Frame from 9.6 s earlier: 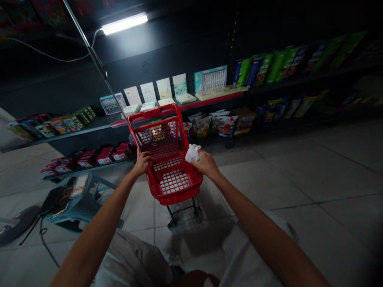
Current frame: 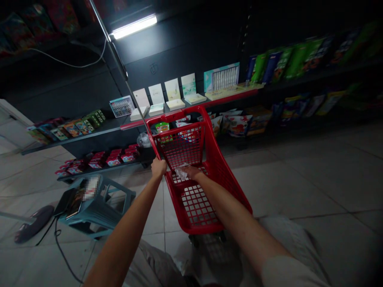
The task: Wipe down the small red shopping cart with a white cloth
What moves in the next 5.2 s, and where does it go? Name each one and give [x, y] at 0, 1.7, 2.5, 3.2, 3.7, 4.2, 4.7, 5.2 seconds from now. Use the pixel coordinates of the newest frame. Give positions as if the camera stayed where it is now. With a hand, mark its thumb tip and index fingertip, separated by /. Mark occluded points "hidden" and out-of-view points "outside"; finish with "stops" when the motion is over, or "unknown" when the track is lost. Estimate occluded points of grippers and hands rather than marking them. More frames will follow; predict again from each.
small red shopping cart: [194, 177] [194, 174] [190, 167] [185, 164] [184, 161] [184, 162] [181, 160] [180, 159]
white cloth: [181, 171] [194, 169] hidden hidden [200, 193] [209, 186] [201, 184] [198, 185]
left hand: [163, 162]/[163, 157] [163, 163]/[163, 158] [163, 156]/[161, 154] [160, 154]/[158, 152] [158, 152]/[157, 150] [158, 151]/[156, 149] [178, 171]/[169, 161] [186, 188]/[182, 197]
right hand: [185, 172]/[178, 168] [192, 171]/[193, 169] unknown

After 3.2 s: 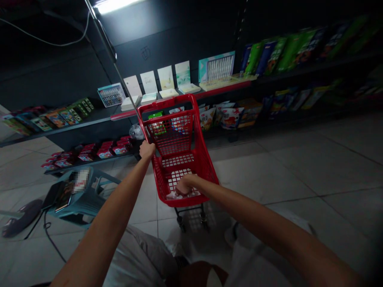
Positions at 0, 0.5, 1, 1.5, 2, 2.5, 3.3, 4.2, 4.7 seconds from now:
small red shopping cart: [177, 155] [176, 153] [176, 154] [173, 151] [173, 151] [170, 150] [165, 153] [177, 154] [181, 153]
white cloth: hidden [191, 183] [200, 176] [192, 174] [189, 176] [182, 178] [171, 165] [170, 170] [169, 173]
left hand: [153, 146]/[150, 144] [151, 144]/[149, 142] [150, 143]/[148, 142] [170, 162]/[162, 152] [178, 179]/[174, 187] [170, 180]/[166, 191] [151, 190]/[146, 199] [144, 184]/[145, 187] [141, 183]/[144, 186]

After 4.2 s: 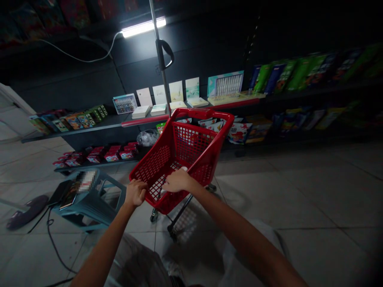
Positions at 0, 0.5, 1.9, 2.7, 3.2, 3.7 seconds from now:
small red shopping cart: [181, 163] [185, 163] [177, 160] [185, 154] [184, 155] [186, 152]
white cloth: [172, 179] [171, 182] [207, 144] [176, 178] [213, 153] [174, 181]
left hand: [146, 190]/[147, 194] [144, 189]/[146, 193] [177, 184]/[174, 189] [173, 171]/[172, 181] [176, 173]/[172, 183] [175, 169]/[171, 179]

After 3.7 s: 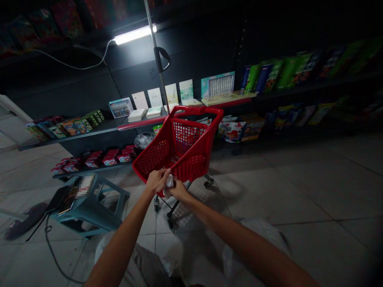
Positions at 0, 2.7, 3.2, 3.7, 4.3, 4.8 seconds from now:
white cloth: [170, 182] hidden [181, 181] [212, 151] [224, 142] [218, 147]
left hand: [170, 169]/[167, 180] [164, 167]/[157, 176] [164, 167]/[156, 176] [157, 164]/[152, 174] [148, 167]/[144, 175] [172, 158]/[170, 161]

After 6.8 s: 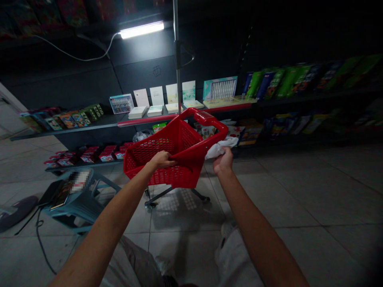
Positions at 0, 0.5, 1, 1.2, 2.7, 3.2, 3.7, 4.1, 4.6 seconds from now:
white cloth: [220, 147] [219, 147] [218, 146] [219, 148] hidden [211, 153] [203, 174] [209, 151] [201, 166]
left hand: [176, 163]/[169, 163] [177, 162]/[166, 166] [177, 160]/[166, 166] [175, 160]/[164, 167] [174, 159]/[163, 166] [174, 158]/[165, 166] [173, 158]/[163, 167] [173, 159]/[165, 167] [192, 147]/[187, 156]
right hand: [221, 147]/[219, 144] [227, 144]/[221, 139] [232, 140]/[220, 134] [232, 141]/[219, 136] unknown

